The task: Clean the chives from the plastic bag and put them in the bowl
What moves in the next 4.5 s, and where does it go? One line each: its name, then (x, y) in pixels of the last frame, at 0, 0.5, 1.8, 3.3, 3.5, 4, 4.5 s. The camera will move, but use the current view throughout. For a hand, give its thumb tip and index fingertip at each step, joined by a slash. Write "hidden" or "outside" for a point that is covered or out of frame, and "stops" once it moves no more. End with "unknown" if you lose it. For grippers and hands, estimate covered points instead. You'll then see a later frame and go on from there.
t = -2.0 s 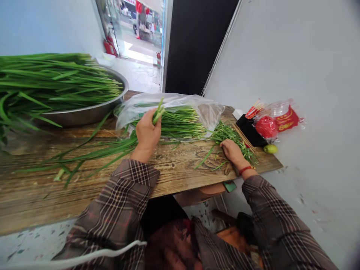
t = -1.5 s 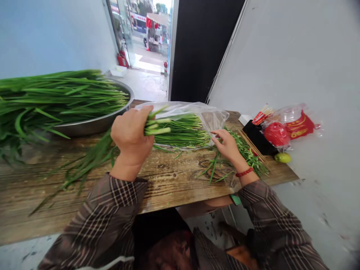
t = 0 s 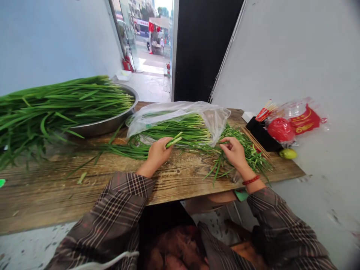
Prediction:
bunch of green chives: (141, 151) (141, 151) (147, 155) stops
left hand: (174, 143)/(175, 142) (174, 142)/(174, 142) (184, 149)/(180, 155) stops
right hand: (221, 145)/(221, 142) (217, 151)/(217, 152) (200, 145)/(197, 143) (194, 142)/(193, 145) (206, 136)/(204, 142) (191, 147)/(189, 149) (197, 144)/(196, 147)

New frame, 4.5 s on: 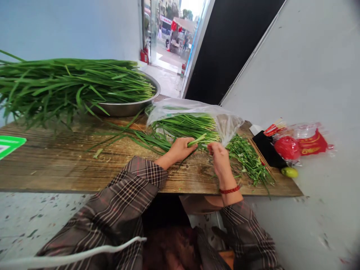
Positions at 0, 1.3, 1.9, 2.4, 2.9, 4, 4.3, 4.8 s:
left hand: (197, 145)/(193, 151) (198, 146)/(192, 151) (196, 147)/(195, 148) (189, 136)/(187, 137) (190, 134)/(188, 137) (191, 139)/(192, 135) (191, 139)/(190, 139) (190, 137)/(185, 140)
right hand: (212, 143)/(209, 146) (207, 143)/(206, 145) (210, 144)/(208, 146) (208, 165)/(203, 159) (227, 148)/(225, 148) (200, 140)/(195, 141) (199, 141)/(194, 142) (211, 133)/(205, 137)

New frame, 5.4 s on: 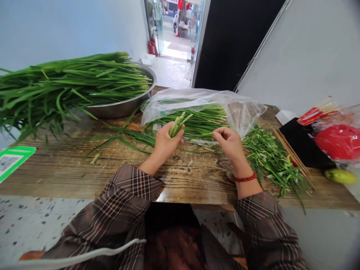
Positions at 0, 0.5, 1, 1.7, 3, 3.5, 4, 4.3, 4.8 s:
bunch of green chives: (149, 140) (154, 141) (155, 142) (152, 142) (148, 141) (150, 143) (149, 141) (150, 141) (161, 141)
left hand: (184, 131)/(184, 131) (191, 139)/(191, 141) (191, 139)/(186, 145) (190, 139)/(184, 145) (183, 135)/(185, 133) (184, 136)/(184, 135) (186, 132)/(181, 139) (184, 130)/(183, 134) (196, 137)/(198, 133)
right hand: (213, 133)/(213, 136) (212, 131)/(212, 135) (229, 126)/(226, 130) (199, 143)/(199, 137) (211, 155)/(207, 144) (234, 152)/(229, 151) (222, 137)/(223, 139) (217, 135)/(217, 135) (216, 137)/(216, 130)

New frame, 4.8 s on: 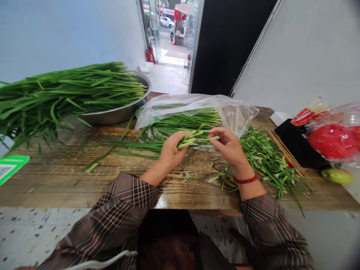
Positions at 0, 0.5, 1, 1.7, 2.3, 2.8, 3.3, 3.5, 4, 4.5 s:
bunch of green chives: (155, 146) (159, 149) (158, 150) (158, 149) (154, 148) (147, 148) (151, 148) (154, 149) (150, 148) (145, 146)
left hand: (189, 142)/(192, 138) (194, 147)/(191, 151) (191, 147)/(187, 151) (193, 148)/(189, 152) (185, 151)/(192, 145) (184, 138)/(181, 134) (189, 142)/(189, 142) (190, 147)/(186, 152) (184, 141)/(181, 146) (178, 133)/(173, 138)
right hand: (210, 141)/(209, 134) (203, 144)/(205, 128) (215, 144)/(207, 129) (208, 144)/(207, 133) (209, 149)/(198, 139) (207, 148)/(207, 148) (208, 142)/(206, 146) (206, 140)/(205, 144) (226, 130)/(224, 136) (216, 142)/(215, 144)

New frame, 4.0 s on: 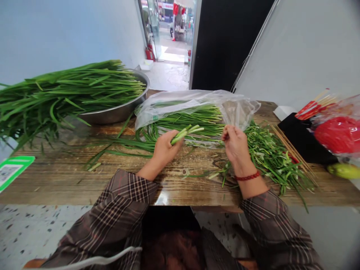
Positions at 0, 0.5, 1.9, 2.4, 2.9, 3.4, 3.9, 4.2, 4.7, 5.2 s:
bunch of green chives: (148, 146) (143, 144) (152, 147) (150, 147) (152, 147) (152, 146) (153, 143) stops
left hand: (183, 138)/(180, 144) (176, 131)/(171, 135) (189, 144)/(189, 144) (185, 140)/(178, 145) (188, 142)/(181, 147) (187, 145)/(184, 147) (184, 149)/(188, 149) (186, 148)/(188, 148) (187, 148)/(189, 149) (187, 148)/(189, 145)
right hand: (225, 125)/(223, 132) (216, 139)/(215, 140) (201, 143)/(199, 137) (221, 134)/(219, 135) (206, 140)/(211, 134) (202, 140)/(202, 142) (210, 133)/(210, 135) (217, 131)/(216, 138) (206, 135)/(207, 140) (211, 140)/(209, 136)

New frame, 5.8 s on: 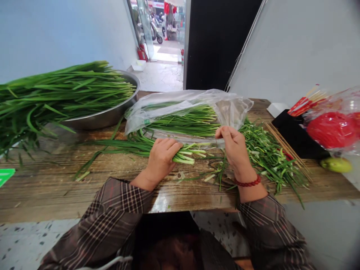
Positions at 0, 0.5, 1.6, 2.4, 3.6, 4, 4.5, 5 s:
bunch of green chives: (144, 147) (145, 147) (144, 147) (145, 152) (265, 137) (265, 123) (191, 138) outside
right hand: (219, 129)/(214, 137) (199, 143)/(198, 145) (211, 144)/(208, 136) (203, 160)/(196, 132) outside outside (316, 83)/(253, 107) (163, 156)/(161, 157)

